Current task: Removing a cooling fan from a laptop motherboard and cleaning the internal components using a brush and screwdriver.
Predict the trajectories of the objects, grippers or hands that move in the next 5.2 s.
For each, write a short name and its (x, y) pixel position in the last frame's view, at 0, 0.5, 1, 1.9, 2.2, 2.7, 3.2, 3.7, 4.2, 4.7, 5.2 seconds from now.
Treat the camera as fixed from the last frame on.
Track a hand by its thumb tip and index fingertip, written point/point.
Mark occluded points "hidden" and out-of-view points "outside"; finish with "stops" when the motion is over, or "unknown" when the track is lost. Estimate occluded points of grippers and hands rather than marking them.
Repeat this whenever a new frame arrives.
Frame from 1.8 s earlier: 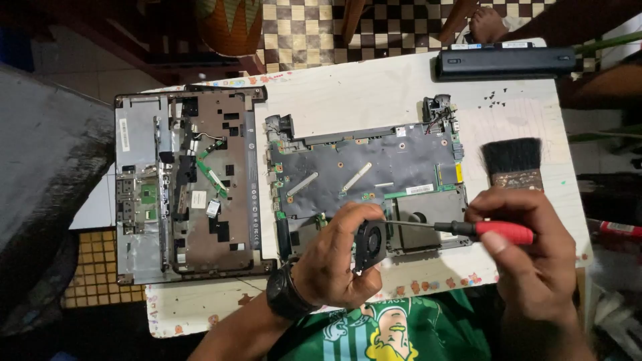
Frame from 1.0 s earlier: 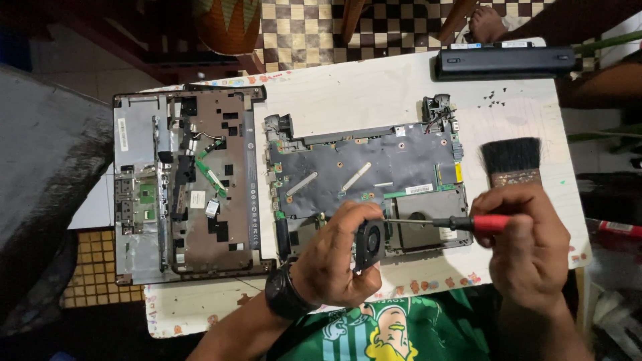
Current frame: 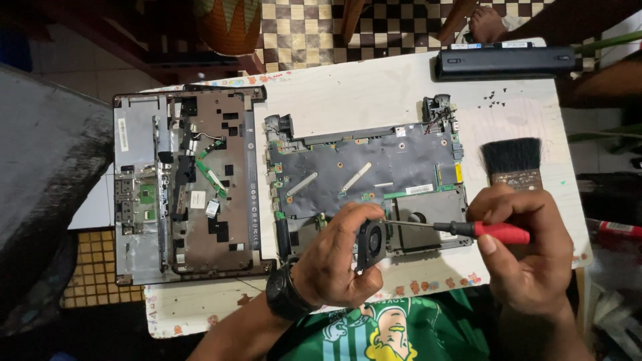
small black laptop cooling fan: (371, 244) (370, 244) (368, 241) (393, 233) (393, 234) (389, 230) (385, 241) (393, 248) (399, 249) (381, 237) (356, 220)
red-handled screwdriver: (461, 229) (463, 235) (464, 232) (457, 237) (450, 232) (443, 238) (427, 239) (446, 288) (439, 283) (546, 150) (515, 114)
left hand: (377, 263)/(376, 217) (375, 264)/(376, 216) (372, 262)/(373, 213) (397, 271)/(390, 203) (384, 258)/(382, 199) (368, 244)/(380, 197) (373, 263)/(385, 207) (390, 282)/(396, 221) (395, 279)/(402, 223) (370, 251)/(383, 212) (337, 211)/(366, 193)
right hand: (488, 235)/(495, 221) (479, 238)/(503, 221) (477, 247)/(477, 235) (424, 236)/(423, 229) (419, 232)/(417, 239) (414, 239)/(405, 239) (401, 244)/(390, 250) (408, 272)/(406, 258) (412, 269)/(410, 262) (518, 140)/(524, 146) (497, 115)/(503, 118)

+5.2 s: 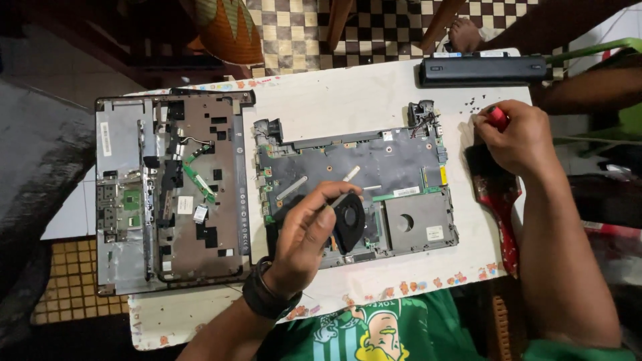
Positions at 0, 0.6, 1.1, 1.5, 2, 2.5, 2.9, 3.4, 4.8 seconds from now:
small black laptop cooling fan: (348, 221) (346, 227) (368, 228) (365, 227) (337, 215) (333, 224) (327, 228) (325, 226) (323, 221)
red-handled screwdriver: (495, 118) (568, 202) (412, 260) (406, 272) (455, 254) (421, 242) (420, 238) (437, 262) (408, 253)
left hand: (330, 212)/(358, 194) (323, 210)/(368, 192) (360, 252)/(365, 194) (355, 251)/(365, 190) (319, 214)/(349, 191) (312, 218)/(339, 202) (291, 232)/(336, 203) (293, 227)/(334, 203) (302, 214)/(331, 199)
right hand: (478, 120)/(484, 122) (536, 194)/(512, 172) (374, 252)/(382, 200) (369, 252)/(386, 211) (432, 246)/(412, 219) (398, 239)/(387, 219) (398, 239)/(379, 218) (486, 291)/(457, 247) (450, 271)/(448, 234)

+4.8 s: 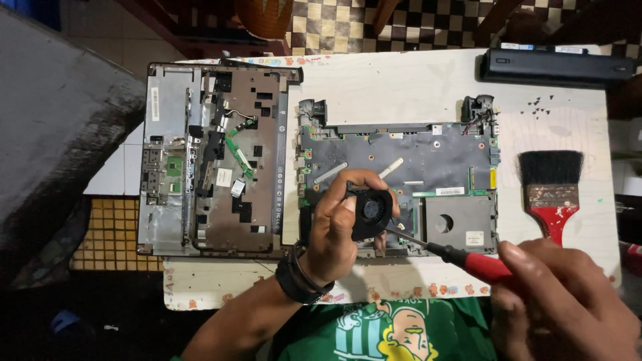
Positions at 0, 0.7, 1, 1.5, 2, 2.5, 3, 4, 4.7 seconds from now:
small black laptop cooling fan: (370, 212) (367, 210) (365, 209) (365, 209) (363, 208) (354, 209) (343, 221) stops
red-handled screwdriver: (458, 257) (454, 257) (453, 253) (454, 249) (451, 254) (440, 250) (421, 257) stops
left hand: (351, 202)/(379, 190) (348, 201)/(374, 190) (347, 201)/(374, 189) (344, 203)/(373, 189) (343, 202)/(370, 187) (336, 195)/(370, 192) (336, 202)/(357, 211) (338, 193)/(357, 211) (342, 196)/(359, 213)
right hand: (505, 283)/(508, 243) (492, 283)/(502, 243) (494, 275)/(497, 236) (492, 273)/(479, 219) (469, 271)/(461, 235) (460, 261)/(455, 234) (431, 269)/(422, 246) (428, 272)/(428, 250) (436, 260)/(432, 236)

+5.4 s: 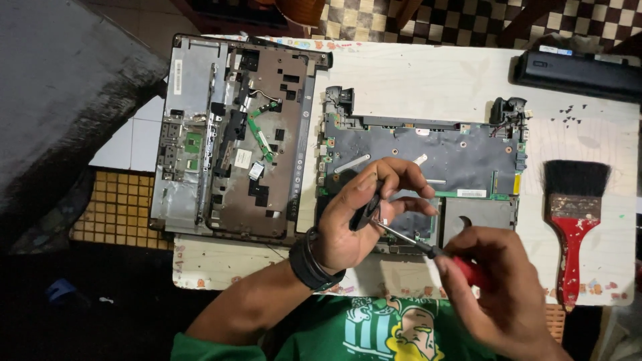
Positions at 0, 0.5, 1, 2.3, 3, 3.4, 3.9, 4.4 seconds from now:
right hand: (441, 269)/(456, 245) (452, 264)/(468, 248) (453, 256)/(458, 238) (474, 260)/(477, 233) (440, 260)/(471, 236) (457, 258)/(466, 235) (465, 238)/(459, 212) (464, 240)/(451, 214)

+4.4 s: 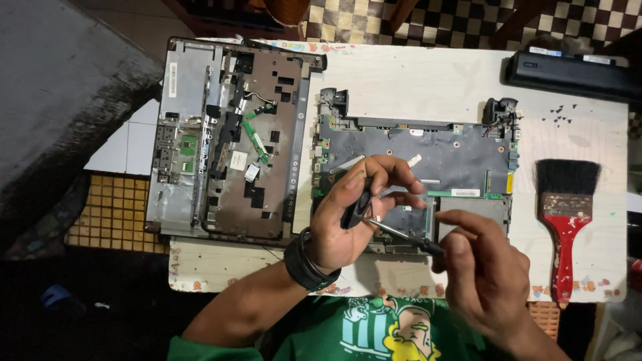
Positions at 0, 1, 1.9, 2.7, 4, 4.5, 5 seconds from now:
small black laptop cooling fan: (356, 208) (391, 210) (402, 221) (401, 218) (397, 208) stops
red-handled screwdriver: (431, 248) (448, 231) (437, 245) (437, 241) (418, 247) (422, 244) (431, 237)
left hand: (359, 180)/(379, 199) (366, 189)/(413, 191) (389, 222)/(424, 213) (388, 217)/(421, 202) (385, 187)/(419, 197) (384, 185)/(419, 193) (386, 194)/(419, 195)
right hand: (456, 240)/(444, 214) (423, 245)/(437, 234) (405, 236)/(408, 230) (408, 234)/(410, 229) (398, 242)/(405, 230) (403, 240)/(408, 227) (408, 232)/(407, 224)

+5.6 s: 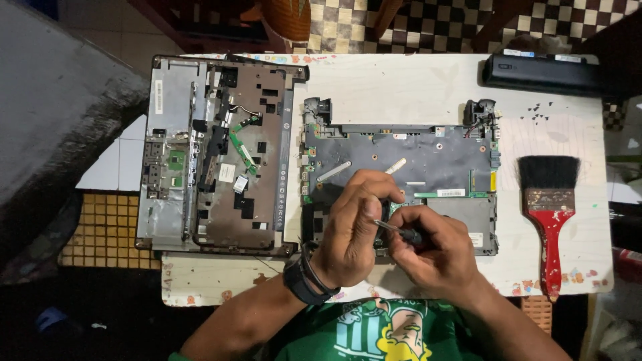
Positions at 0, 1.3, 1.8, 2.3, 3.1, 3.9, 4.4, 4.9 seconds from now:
red-handled screwdriver: (409, 236) (412, 239) (402, 248) (396, 251) (407, 243) (415, 236) (419, 231) (430, 227)
left hand: (368, 206)/(400, 201) (363, 193)/(396, 200) (366, 186)/(394, 199) (367, 180)/(393, 200) (361, 179)/(392, 192) (366, 192)/(396, 197) (372, 208)/(399, 206) (363, 208)/(401, 198)
right hand: (388, 237)/(392, 234) (389, 239)/(391, 228) (383, 246)/(387, 231) (378, 244)/(385, 233) (387, 240)/(391, 227) (390, 231)/(391, 230) (389, 228)/(391, 232) (401, 223)/(400, 221)

